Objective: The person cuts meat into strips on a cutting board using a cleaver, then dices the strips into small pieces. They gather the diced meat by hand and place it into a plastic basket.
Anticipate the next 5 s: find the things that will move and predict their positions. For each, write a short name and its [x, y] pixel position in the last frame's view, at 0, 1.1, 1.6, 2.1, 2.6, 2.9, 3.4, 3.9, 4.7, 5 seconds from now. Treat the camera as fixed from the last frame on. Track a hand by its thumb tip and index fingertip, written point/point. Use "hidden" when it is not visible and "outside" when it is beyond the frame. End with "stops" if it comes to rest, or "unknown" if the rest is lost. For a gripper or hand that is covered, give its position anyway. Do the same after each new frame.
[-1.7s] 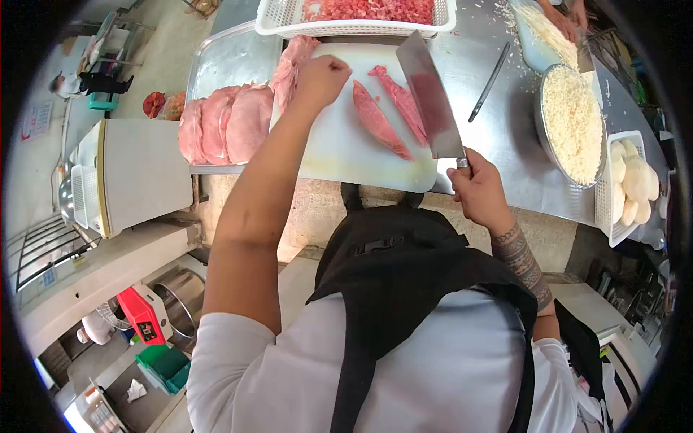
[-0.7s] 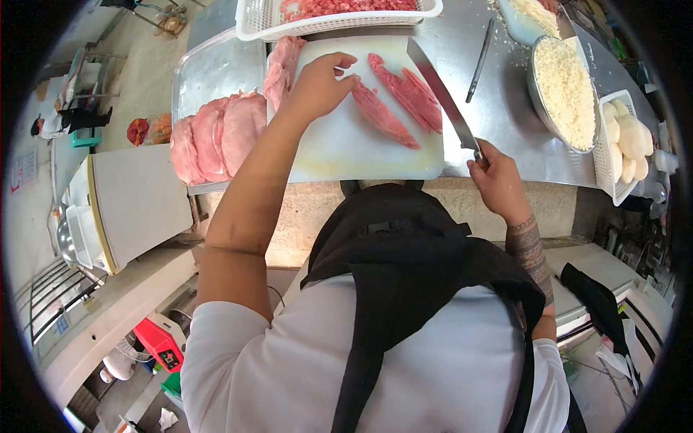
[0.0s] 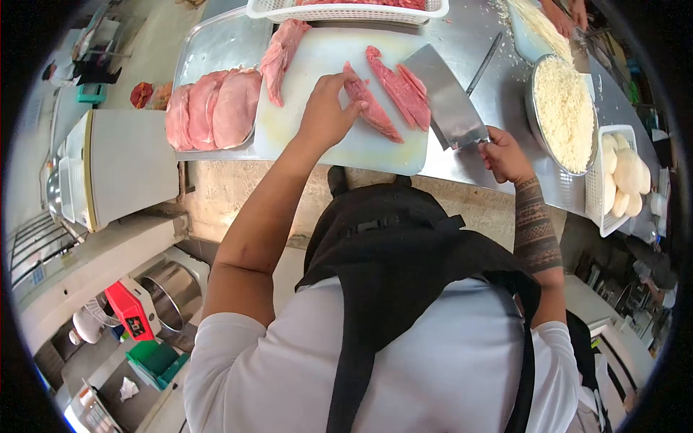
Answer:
steel cleaver: [449, 103] [452, 105] [443, 112] [408, 76] [380, 94] [371, 87] [362, 80] [355, 77] [381, 95] [385, 87]
long thin slice of pink meat: [395, 88] [406, 99] [401, 93] [395, 84] stops
left hand: [366, 107]/[352, 76] [388, 70]/[394, 67] [381, 68]/[377, 59] [366, 101]/[353, 81] stops
right hand: [481, 145]/[473, 137] [468, 163]/[469, 151] [456, 172]/[459, 153] [448, 168]/[454, 137] [429, 175]/[431, 151] [418, 165]/[422, 149] [408, 150]/[410, 133] [398, 132]/[397, 124] [420, 154]/[424, 140] [430, 163]/[435, 147]

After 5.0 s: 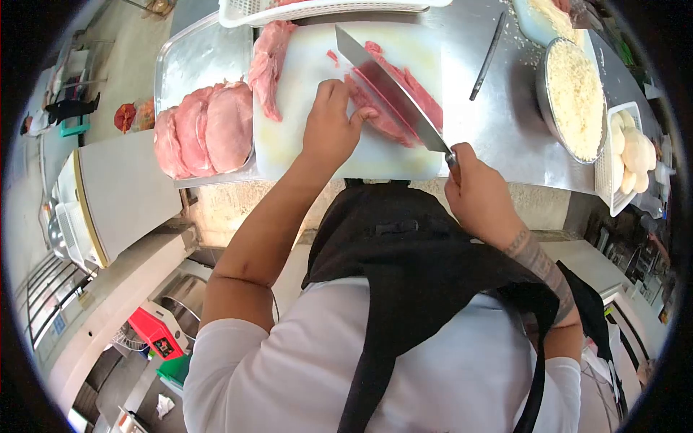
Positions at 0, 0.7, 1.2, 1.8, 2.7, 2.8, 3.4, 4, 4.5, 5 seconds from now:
steel cleaver: [397, 95] [366, 95] [382, 110] [382, 119] [440, 93] [453, 85] [396, 128] [389, 128] [362, 106] [349, 100]
tapered piece of pink meat: [380, 117] [380, 111] [384, 105] [388, 103] [387, 101] [389, 103] [384, 109] [388, 104] [388, 102] [384, 99]
left hand: [373, 113]/[354, 90] [363, 110]/[355, 93] [365, 112]/[355, 91] [370, 111]/[355, 94] [336, 56]/[343, 50] [365, 67]/[375, 60] [360, 116]/[347, 98] [359, 108]/[353, 101] [357, 112]/[349, 102] [354, 114]/[344, 107]
right hand: [452, 178]/[457, 161] [423, 169]/[428, 156] [438, 190]/[440, 174] [429, 184]/[431, 168] [481, 160]/[485, 148] [483, 160]/[490, 150] [449, 209]/[459, 192] [441, 213]/[454, 201] [418, 179]/[426, 168] [398, 163]/[404, 152]

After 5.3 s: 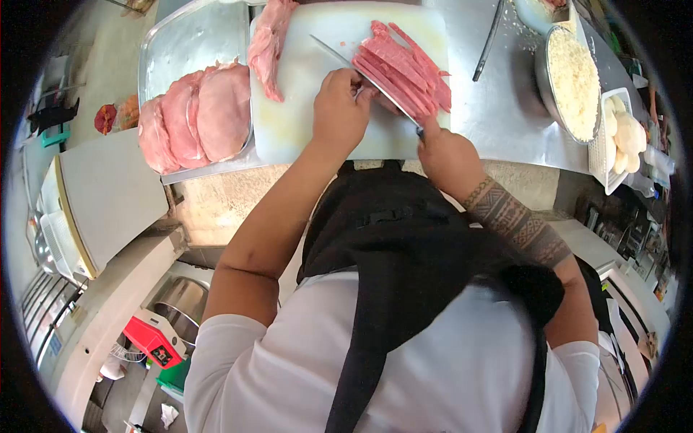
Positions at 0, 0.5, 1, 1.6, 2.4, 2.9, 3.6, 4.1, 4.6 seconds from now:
steel cleaver: [371, 82] [451, 56] [479, 107] [480, 113] [444, 80] [442, 75] [439, 72] stops
tapered piece of pink meat: [398, 78] [403, 77] [410, 80] [401, 81] [354, 90] [356, 95] [351, 93] [357, 90] [348, 90]
left hand: [373, 92]/[359, 82] [388, 87]/[378, 54] [374, 98]/[434, 64] [380, 104]/[411, 59] [371, 60]/[343, 55] [350, 73]/[342, 68] [369, 149]/[361, 136] [379, 134]/[369, 112] [344, 63]/[335, 52]
right hand: [425, 145]/[433, 136] [479, 144]/[487, 133] [474, 175]/[480, 176] [464, 180]/[468, 182] [464, 151]/[475, 146] [465, 143]/[475, 138] [463, 137]/[471, 131] stops

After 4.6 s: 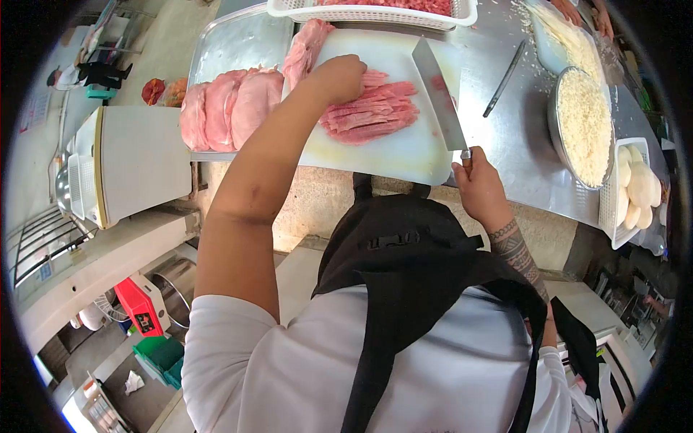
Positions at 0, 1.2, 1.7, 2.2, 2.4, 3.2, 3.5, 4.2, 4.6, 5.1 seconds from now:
steel cleaver: [441, 100] [497, 130] [455, 115] [429, 107] [421, 105] [404, 84] [412, 91] [422, 99] stops
tapered piece of pink meat: [367, 111] [370, 102] [367, 107] [362, 105] [363, 104] [362, 102] [362, 103] [362, 91] stops
left hand: [364, 85]/[359, 75] [446, 103]/[447, 99] [393, 88]/[388, 86] [412, 109]/[399, 81] [410, 108]/[398, 81] [402, 104]/[393, 85] [392, 114]/[374, 68] [383, 112]/[362, 66] [393, 82]/[375, 68] [391, 84]/[384, 68]
right hand: [456, 165]/[468, 160] [488, 191]/[493, 190] [465, 183]/[473, 178] [444, 178]/[454, 151] [432, 164]/[439, 145] [413, 142]/[423, 136] [426, 152]/[433, 146] [443, 158]/[448, 152] [442, 153]/[445, 151] [450, 158]/[455, 152]

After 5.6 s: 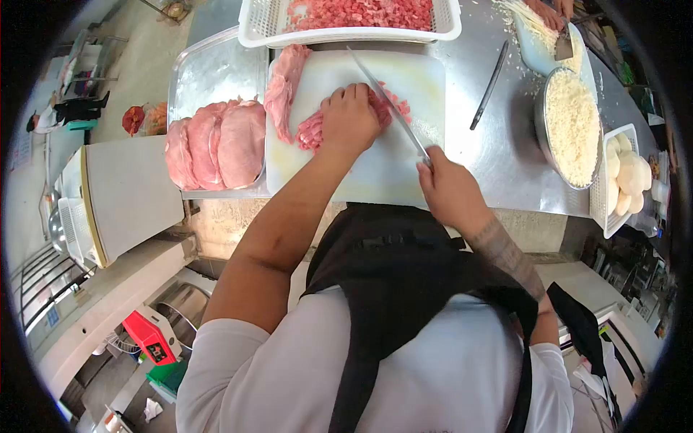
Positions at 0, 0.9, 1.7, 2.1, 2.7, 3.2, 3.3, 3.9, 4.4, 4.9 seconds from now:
steel cleaver: [391, 107] [397, 133] [356, 86] [384, 118] [367, 103] [357, 94] [373, 106] [364, 116] [374, 131] [367, 112]
left hand: [374, 108]/[364, 95] [359, 107]/[354, 93] [359, 108]/[353, 95] [353, 112]/[349, 97] [352, 113]/[348, 96] [351, 109]/[346, 98] [346, 106]/[342, 95] [348, 113]/[344, 95] [346, 114]/[342, 100] [342, 109]/[339, 100]
right hand: [420, 169]/[429, 162] [430, 196]/[438, 188] [387, 137]/[394, 128] [414, 177]/[423, 169] [399, 156]/[408, 147] [387, 144]/[396, 139] [398, 159]/[406, 153] [394, 172]/[404, 162] [407, 195]/[417, 186] [395, 161]/[402, 153]

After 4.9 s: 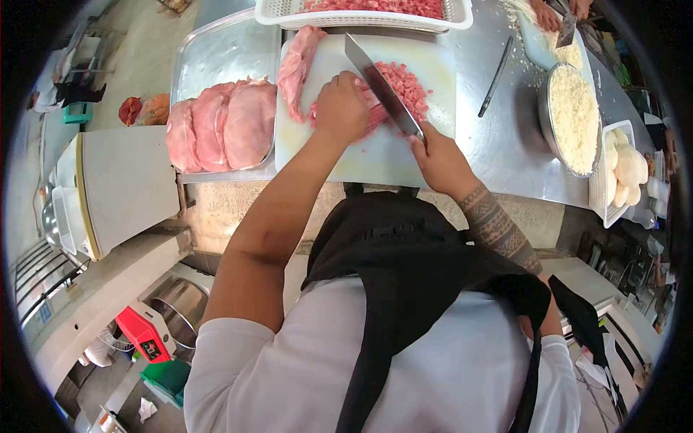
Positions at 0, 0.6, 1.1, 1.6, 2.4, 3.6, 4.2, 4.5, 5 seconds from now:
steel cleaver: [384, 91] [361, 82] [378, 98] [388, 98] [405, 106] [409, 115] [409, 115] [410, 116] [416, 120]
tapered piece of pink meat: [350, 113] [344, 113] [345, 113] [349, 113] [372, 119] [367, 117] [367, 118] [374, 114] [372, 120]
left hand: [358, 88]/[355, 79] [358, 95]/[353, 85] [357, 93]/[352, 83] [375, 127]/[350, 80] [394, 137]/[380, 90] [372, 52]/[378, 52] [359, 88]/[354, 81] [378, 101]/[370, 89] [378, 107]/[373, 91]
right hand: [411, 139]/[417, 133] [389, 126]/[396, 120] [410, 150]/[416, 145] [416, 149]/[420, 146] [429, 155]/[433, 148] [437, 176]/[443, 170] [439, 173]/[443, 167] [441, 170]/[441, 158] [455, 184]/[458, 171]

